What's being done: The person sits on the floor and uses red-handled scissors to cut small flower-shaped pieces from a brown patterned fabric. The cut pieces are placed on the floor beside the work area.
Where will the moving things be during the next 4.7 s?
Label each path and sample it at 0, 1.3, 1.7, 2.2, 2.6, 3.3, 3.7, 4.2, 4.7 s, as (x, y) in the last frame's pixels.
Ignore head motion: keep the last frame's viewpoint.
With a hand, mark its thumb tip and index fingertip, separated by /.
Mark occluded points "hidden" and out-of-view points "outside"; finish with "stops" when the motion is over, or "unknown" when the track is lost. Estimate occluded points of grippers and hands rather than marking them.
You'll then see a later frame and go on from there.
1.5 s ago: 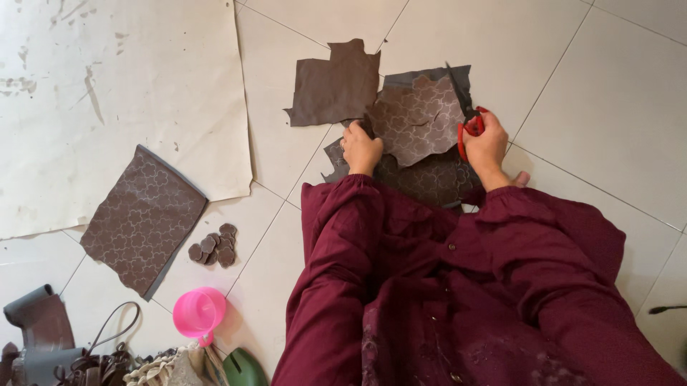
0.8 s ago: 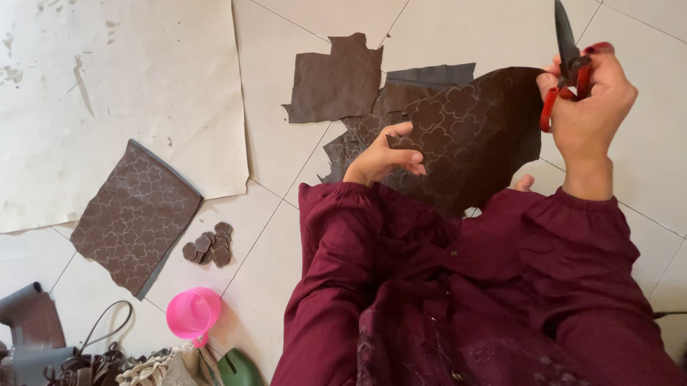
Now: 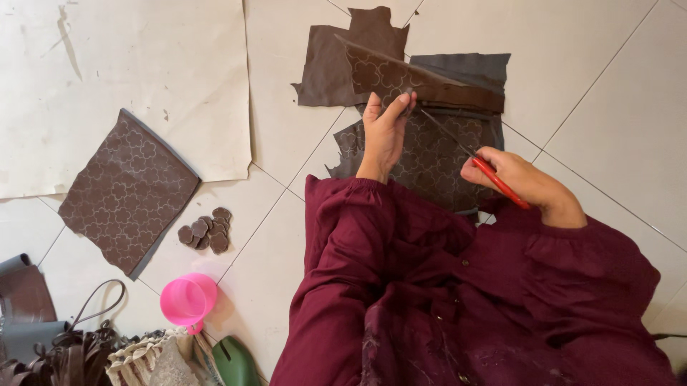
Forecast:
red-handled scissors: (476, 160) (468, 148) (468, 147) (471, 148) (471, 147) (474, 147) (471, 147) (475, 148) (479, 147)
brown flower-patterned fabric sheet: (403, 80) (434, 94) (433, 90) (433, 92) (434, 87) (435, 90) (429, 84) stops
left hand: (405, 94)/(397, 82) (436, 125)/(425, 95) (435, 123)/(401, 67) (441, 126)/(431, 77) (445, 125)/(425, 73) (443, 128)/(425, 78) (439, 120)/(417, 72) stops
right hand: (464, 174)/(470, 171) (462, 159)/(457, 167) (469, 158)/(458, 171) (476, 159)/(459, 169) (483, 159)/(466, 174) (494, 160)/(469, 177) (491, 159)/(466, 178) (492, 159)/(479, 176) (492, 164)/(489, 178)

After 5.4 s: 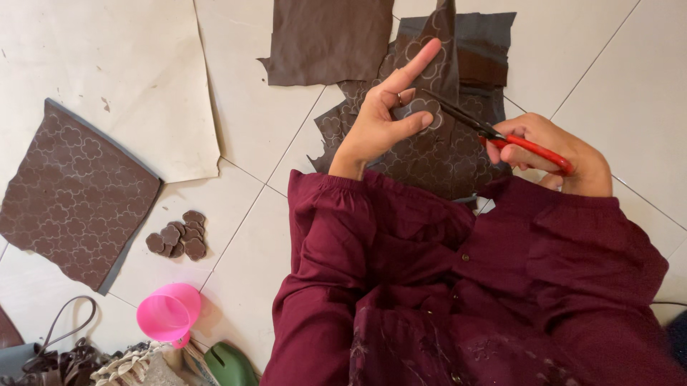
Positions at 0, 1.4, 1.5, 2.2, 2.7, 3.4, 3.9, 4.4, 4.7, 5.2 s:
red-handled scissors: (488, 132) (449, 127) (449, 128) (461, 132) (454, 133) (447, 125) (485, 129) (522, 128) (530, 138) (514, 156)
brown flower-patterned fabric sheet: (435, 66) (415, 49) (416, 50) (432, 55) (439, 60) (431, 37) (396, 40) (468, 109) (488, 103) (480, 140)
left hand: (427, 123)/(428, 53) (411, 92)/(410, 37) (414, 92)/(412, 33) (419, 109)/(424, 44) (418, 110)/(392, 18) (421, 78)/(411, 59) (391, 60)/(386, 51) (456, 105)/(451, 101) (484, 112)/(476, 96) (477, 130)/(472, 132)
right hand: (512, 156)/(507, 164) (453, 142)/(448, 157) (454, 142)/(451, 158) (477, 149)/(464, 162) (477, 149)/(450, 162) (460, 131)/(433, 154) (502, 135)/(476, 163) (517, 176)/(503, 140) (531, 197)/(510, 154) (524, 222)/(501, 172)

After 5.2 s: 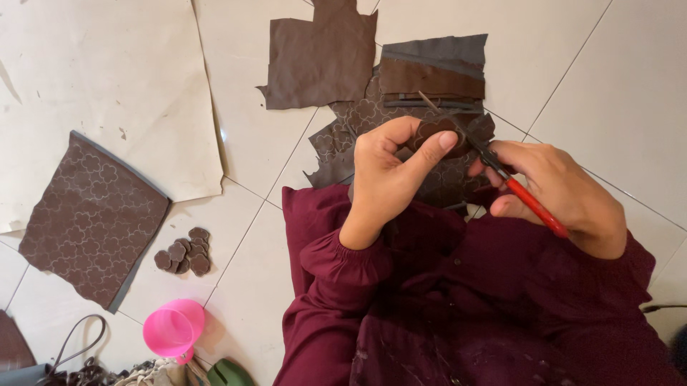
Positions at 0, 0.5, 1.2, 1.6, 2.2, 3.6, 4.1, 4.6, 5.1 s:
red-handled scissors: (489, 160) (479, 159) (472, 153) (480, 160) (497, 164) (494, 156) (495, 120) (474, 158) (455, 148)
brown flower-patterned fabric sheet: (453, 145) (448, 152) (442, 155) (445, 159) (448, 158) (446, 161) (443, 121) (400, 57) (410, 58)
left hand: (449, 136)/(447, 139) (443, 135)/(440, 141) (439, 135)/(440, 136) (437, 139)/(437, 137) (439, 148)/(438, 146) (428, 135)/(430, 142) (398, 102)/(405, 97) (375, 97)/(379, 87) (393, 102)/(395, 93)
right hand: (500, 218)/(483, 177) (500, 208)/(481, 189) (488, 202)/(476, 189) (498, 204)/(488, 191) (504, 207)/(508, 189) (509, 183)/(512, 190) (510, 150)/(473, 157) (489, 185)/(481, 195) (458, 171)/(449, 170)

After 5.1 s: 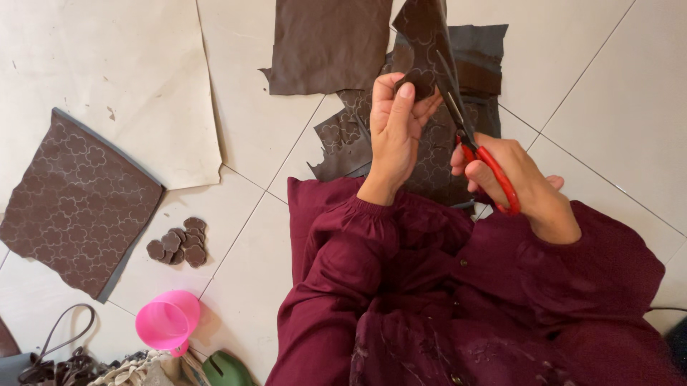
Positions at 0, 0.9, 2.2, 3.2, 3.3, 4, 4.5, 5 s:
brown flower-patterned fabric sheet: (427, 43) (430, 46) (437, 56) (438, 56) (436, 56) (428, 69) (424, 68) (423, 66)
left hand: (405, 90)/(408, 80) (416, 88)/(406, 84) (427, 94)/(424, 93) (424, 98)/(409, 75) (424, 99)/(410, 75) (424, 95)/(420, 62) (425, 102)/(428, 67) (424, 102)/(427, 65)
right hand: (474, 167)/(459, 164) (473, 166)/(450, 174) (483, 162)/(473, 177) (482, 175)/(468, 168) (484, 174)/(469, 168) (495, 173)/(473, 165) (483, 172)/(480, 165) (469, 170)/(471, 163)

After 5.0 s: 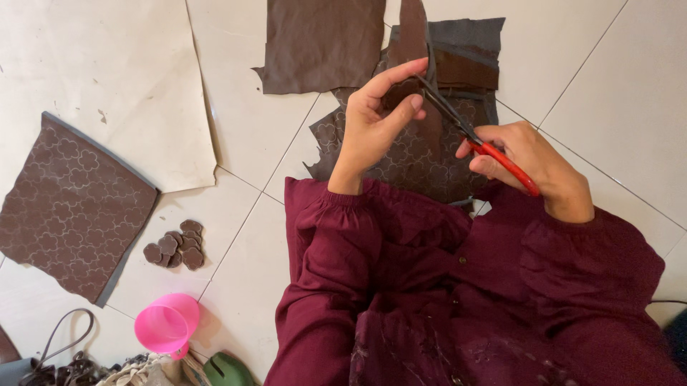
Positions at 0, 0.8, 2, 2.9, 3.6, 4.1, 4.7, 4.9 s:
red-handled scissors: (472, 137) (456, 130) (460, 126) (453, 128) (462, 106) (496, 98) (534, 75) (560, 70)
brown flower-patterned fabric sheet: (418, 62) (413, 70) (469, 67) (478, 70) (467, 66) (393, 54) stops
small brown flower-shaped cutout: hidden hidden (419, 78) (418, 81) (421, 77) (449, 104) (480, 80) (502, 69)
left hand: (420, 98)/(422, 60) (407, 80)/(398, 72) (418, 85)/(418, 81) (418, 86)/(419, 81) (418, 86)/(421, 74) (452, 110)/(453, 109) (426, 98)/(434, 77) (476, 263)/(504, 245)
right hand: (466, 166)/(468, 159) (465, 143)/(448, 158) (485, 146)/(450, 155) (469, 151)/(447, 162) (463, 126)/(446, 141) (463, 117)/(471, 111) (497, 89)/(499, 89) (517, 84)/(520, 86)

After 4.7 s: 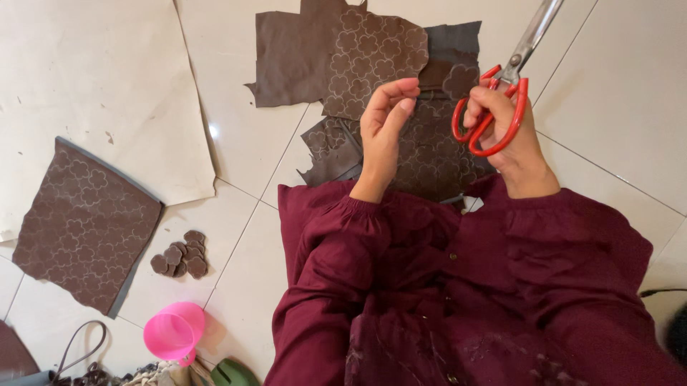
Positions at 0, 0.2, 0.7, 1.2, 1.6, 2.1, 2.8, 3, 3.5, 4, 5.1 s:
red-handled scissors: (511, 73) (534, 67) (599, 84) (593, 86) (582, 88) (568, 99) (563, 103) (564, 101) (562, 102) (512, 137) (474, 130)
small brown flower-shaped cutout: (460, 81) (479, 70) (544, 73) (548, 66) (528, 77) (509, 98) (509, 103) (510, 102) (511, 105) (463, 104) (442, 99)
left hand: (408, 101)/(415, 82) (446, 250)/(472, 232) unknown
right hand: (477, 89)/(479, 88) (495, 83)/(498, 85) (554, 92)/(555, 98) (556, 86)/(557, 95) (538, 96)/(539, 106) (518, 116)/(516, 117) (518, 122)/(514, 123) (519, 121)/(516, 119) (516, 123)/(511, 125) (531, 166)/(475, 159) (487, 150)/(462, 166)

